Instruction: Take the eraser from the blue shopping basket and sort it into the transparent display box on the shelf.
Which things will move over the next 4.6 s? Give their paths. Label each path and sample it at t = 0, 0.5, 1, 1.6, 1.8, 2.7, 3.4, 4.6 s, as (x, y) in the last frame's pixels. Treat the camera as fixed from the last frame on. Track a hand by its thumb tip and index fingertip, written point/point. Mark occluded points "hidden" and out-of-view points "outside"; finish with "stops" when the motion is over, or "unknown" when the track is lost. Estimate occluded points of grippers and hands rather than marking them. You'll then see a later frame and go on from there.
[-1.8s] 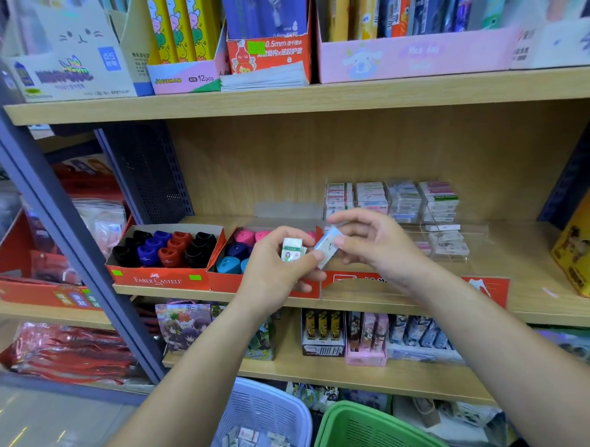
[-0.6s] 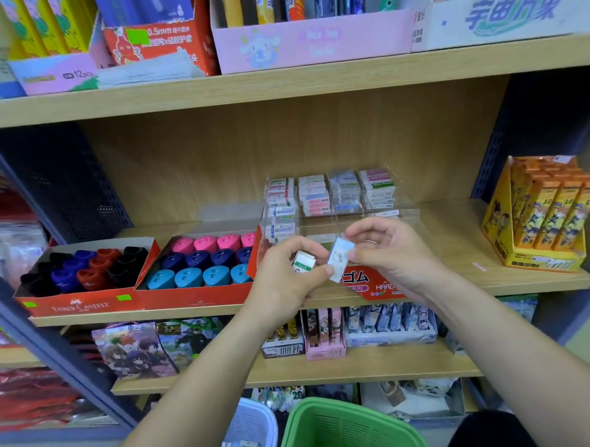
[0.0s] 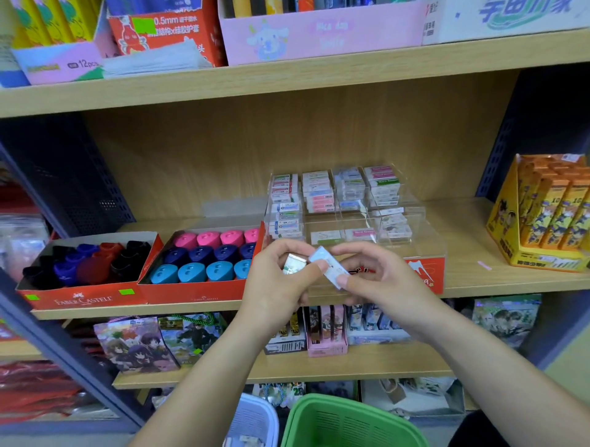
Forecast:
pale blue and white eraser: (328, 266) (322, 214) (319, 231) stops
white eraser with dark green stripe: (294, 265) (254, 236) (253, 237) (270, 237) (275, 237) (302, 208) hidden (283, 206)
white eraser with lime green edge: hidden hidden (241, 238) (250, 245) (250, 248) (238, 240) (236, 236) (324, 211)
left hand: (323, 263)/(314, 257) (265, 243)/(268, 226) (269, 240)/(258, 225) (271, 245)/(268, 232) (270, 247)/(269, 234) (240, 245)/(239, 226) (238, 240)/(231, 226) (297, 240)/(287, 213)
right hand: (336, 278)/(330, 255) (331, 203)/(325, 205) (317, 200)/(308, 197) (281, 230)/(278, 233) (285, 226)/(279, 232) (315, 204)/(306, 195) (269, 210)/(261, 217) (330, 200)/(327, 200)

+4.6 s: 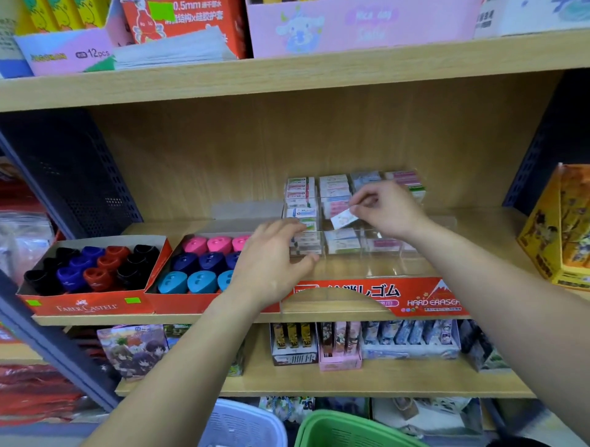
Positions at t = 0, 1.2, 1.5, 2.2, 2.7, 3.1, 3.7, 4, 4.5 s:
white eraser with lime green edge: (344, 218) (340, 234) (340, 234) (340, 234) hidden hidden hidden hidden hidden
left hand: (316, 251)/(305, 221) (307, 254)/(304, 223) (307, 256)/(304, 223) (305, 245)/(301, 214) outside outside outside outside outside
right hand: (351, 207)/(349, 207) (342, 211)/(333, 211) (342, 217)/(333, 218) (336, 211)/(335, 209) outside/(176, 433) outside outside outside outside

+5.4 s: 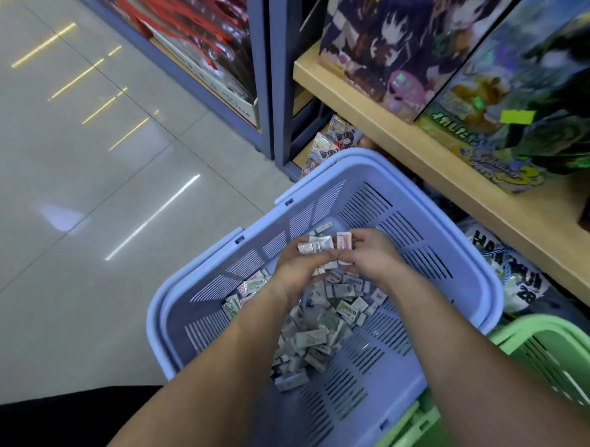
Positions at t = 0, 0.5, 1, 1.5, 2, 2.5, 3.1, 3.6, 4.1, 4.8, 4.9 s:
white eraser with pink label: (344, 243) (508, 301) hidden hidden hidden hidden hidden hidden hidden hidden hidden
pink and white eraser with barcode: (309, 247) (415, 252) hidden hidden hidden hidden hidden hidden hidden hidden hidden
left hand: (337, 257)/(322, 245) (480, 306)/(446, 258) unknown
right hand: (328, 254)/(331, 243) (490, 307)/(492, 279) unknown

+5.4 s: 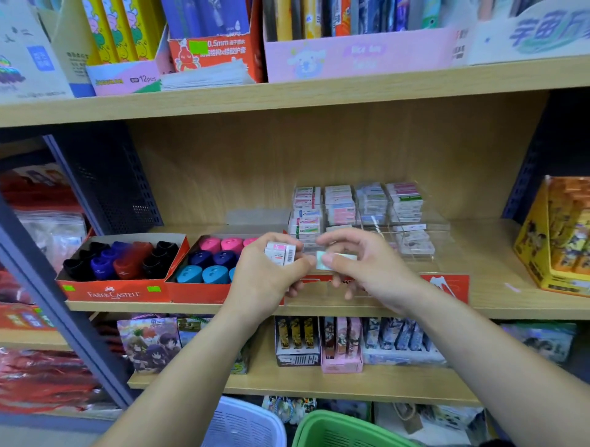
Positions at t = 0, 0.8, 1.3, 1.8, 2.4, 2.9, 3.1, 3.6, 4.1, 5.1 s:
pale green eraser: (336, 261) (358, 216) (346, 242) stops
white eraser with pink label: hidden hidden (275, 241) (294, 242) (303, 246) (309, 258) (323, 251) (305, 226) (305, 259) (313, 290)
pink and white eraser with barcode: (280, 253) (268, 243) (256, 242) (262, 244) (262, 249) (267, 254) (262, 259) (240, 256) (238, 262) (243, 259)
left hand: (311, 259)/(299, 247) (289, 246)/(277, 232) (280, 243)/(269, 231) (298, 254)/(283, 235) (295, 251)/(286, 246) (297, 261)/(285, 251) (289, 265)/(278, 249) (254, 262)/(254, 244) (256, 268)/(248, 251) (264, 268)/(254, 252)
right hand: (322, 257)/(318, 246) (366, 211)/(364, 206) (349, 212)/(344, 216) (302, 237)/(296, 226) (313, 242)/(311, 237) (319, 261)/(315, 251) (334, 253)/(329, 243) (312, 224)/(306, 220) (304, 250)/(304, 249) (290, 257)/(307, 270)

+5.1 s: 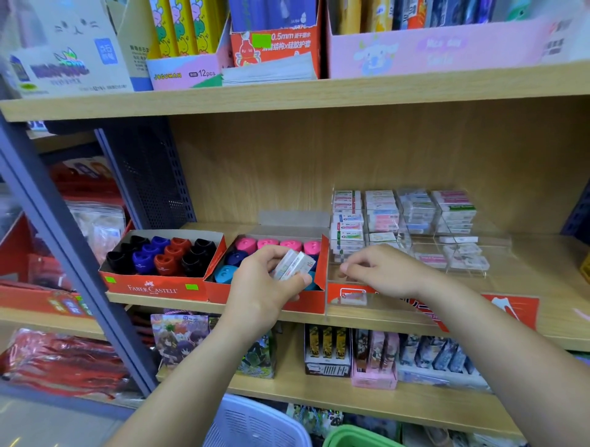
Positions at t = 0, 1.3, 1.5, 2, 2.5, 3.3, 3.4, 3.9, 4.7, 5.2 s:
white eraser with small picture: (299, 268) (390, 235) (433, 224) (469, 241) (465, 251) stops
pink and white eraser with barcode: (287, 264) (325, 252) (344, 249) (386, 248) (399, 253) (439, 238) (446, 234) (430, 217) (424, 242) (429, 255)
left hand: (309, 275)/(298, 257) (337, 255)/(330, 243) (351, 252)/(350, 243) (387, 249)/(392, 239) (398, 254)/(391, 240) (398, 255)/(400, 237) (378, 254)/(379, 237) (374, 259)/(358, 230) (391, 252)/(378, 222) (388, 252)/(380, 226)
right hand: (336, 265)/(349, 279) (400, 238)/(399, 228) (442, 225)/(445, 217) (478, 232)/(474, 233) (467, 239)/(470, 258) (445, 244)/(445, 234) (452, 238)/(454, 228) (436, 217)/(439, 207) (423, 225)/(417, 229) (472, 220)/(457, 217)

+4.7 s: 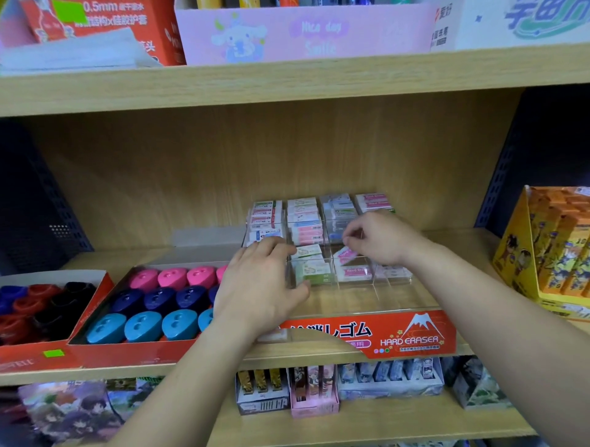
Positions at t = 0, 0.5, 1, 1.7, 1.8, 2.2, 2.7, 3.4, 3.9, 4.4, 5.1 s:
pink and white eraser with barcode: (348, 254) (353, 268) (353, 268) (353, 268) (353, 268) hidden hidden hidden hidden hidden hidden
left hand: (309, 273)/(296, 238) (306, 273)/(298, 243) (306, 271)/(300, 245) (181, 427)/(181, 414) outside outside outside outside outside outside outside
right hand: (346, 235)/(341, 239) (391, 226)/(378, 223) (366, 249)/(364, 235) (231, 404)/(239, 354) outside/(172, 437) outside outside outside outside outside outside

